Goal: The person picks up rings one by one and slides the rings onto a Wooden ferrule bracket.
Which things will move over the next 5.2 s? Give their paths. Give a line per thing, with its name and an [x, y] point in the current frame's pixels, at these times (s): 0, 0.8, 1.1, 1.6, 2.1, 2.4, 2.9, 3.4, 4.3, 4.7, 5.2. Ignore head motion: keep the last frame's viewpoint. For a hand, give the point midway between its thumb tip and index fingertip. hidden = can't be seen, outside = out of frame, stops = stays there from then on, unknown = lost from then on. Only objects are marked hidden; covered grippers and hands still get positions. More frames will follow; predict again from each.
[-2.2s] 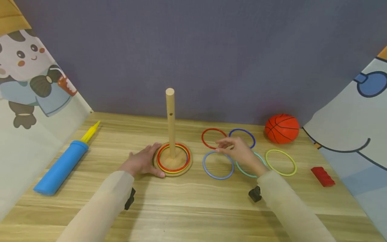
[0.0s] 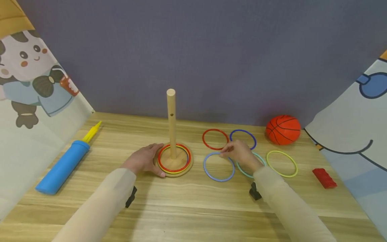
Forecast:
light blue plastic ring: [219, 167] [221, 166] [221, 163] [219, 156] [213, 142] [204, 129] [183, 106] [178, 113] [177, 149] [176, 154] [174, 157]
right hand: [223, 155] [225, 153] [227, 151] [227, 142] [223, 123] [216, 107] [196, 85] [189, 95] [186, 135] [184, 142] [183, 144]

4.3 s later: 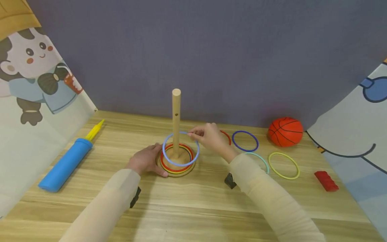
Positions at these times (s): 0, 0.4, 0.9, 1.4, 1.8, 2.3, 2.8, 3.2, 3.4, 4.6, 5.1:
light blue plastic ring: [181, 149] [180, 154] [177, 157] stops
right hand: [189, 135] [188, 143] [186, 145] [185, 145] [184, 146] [183, 147] [184, 147] [183, 146] [185, 144] [225, 143] [250, 148]

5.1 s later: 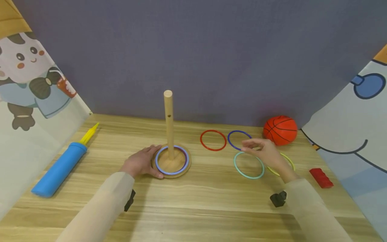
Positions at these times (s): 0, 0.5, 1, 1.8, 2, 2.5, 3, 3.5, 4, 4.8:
mint green plastic ring: [249, 165] [249, 165] [249, 165] [247, 169] [244, 168] [242, 168] [236, 162] [225, 146] [203, 126] [177, 107]
right hand: [245, 147] [254, 152] [253, 154] [249, 157] [248, 156] [248, 155] [242, 147] [231, 129] [211, 104] [187, 88]

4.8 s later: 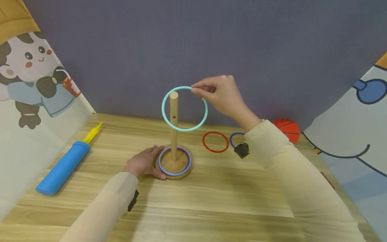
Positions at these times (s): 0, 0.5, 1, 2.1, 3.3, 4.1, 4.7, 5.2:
mint green plastic ring: [184, 109] [180, 124] [177, 144] [176, 159] stops
right hand: [194, 89] [188, 108] [183, 130] [181, 146] [181, 149] [182, 147] [197, 144] [221, 146]

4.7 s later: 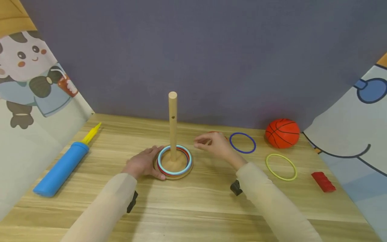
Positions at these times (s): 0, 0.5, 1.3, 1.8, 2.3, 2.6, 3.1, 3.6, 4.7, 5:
yellow-green plastic ring: [281, 167] [281, 167] [281, 167] [281, 167] [282, 167] [282, 167] [281, 168] [277, 173] [267, 173] [260, 169]
right hand: [196, 144] [220, 146] [270, 150] [287, 157] [287, 156] [287, 157] [285, 160] [283, 164] [276, 161] [268, 156]

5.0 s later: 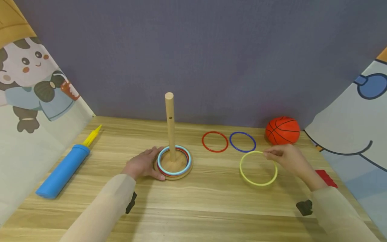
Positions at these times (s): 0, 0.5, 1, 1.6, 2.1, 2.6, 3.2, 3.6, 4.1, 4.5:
yellow-green plastic ring: [259, 168] [242, 160] [222, 146] [194, 120] [177, 110] [176, 128] [175, 149] [175, 157] stops
right hand: [268, 155] [250, 145] [229, 128] [205, 99] [190, 93] [186, 113] [184, 135] [184, 144] stops

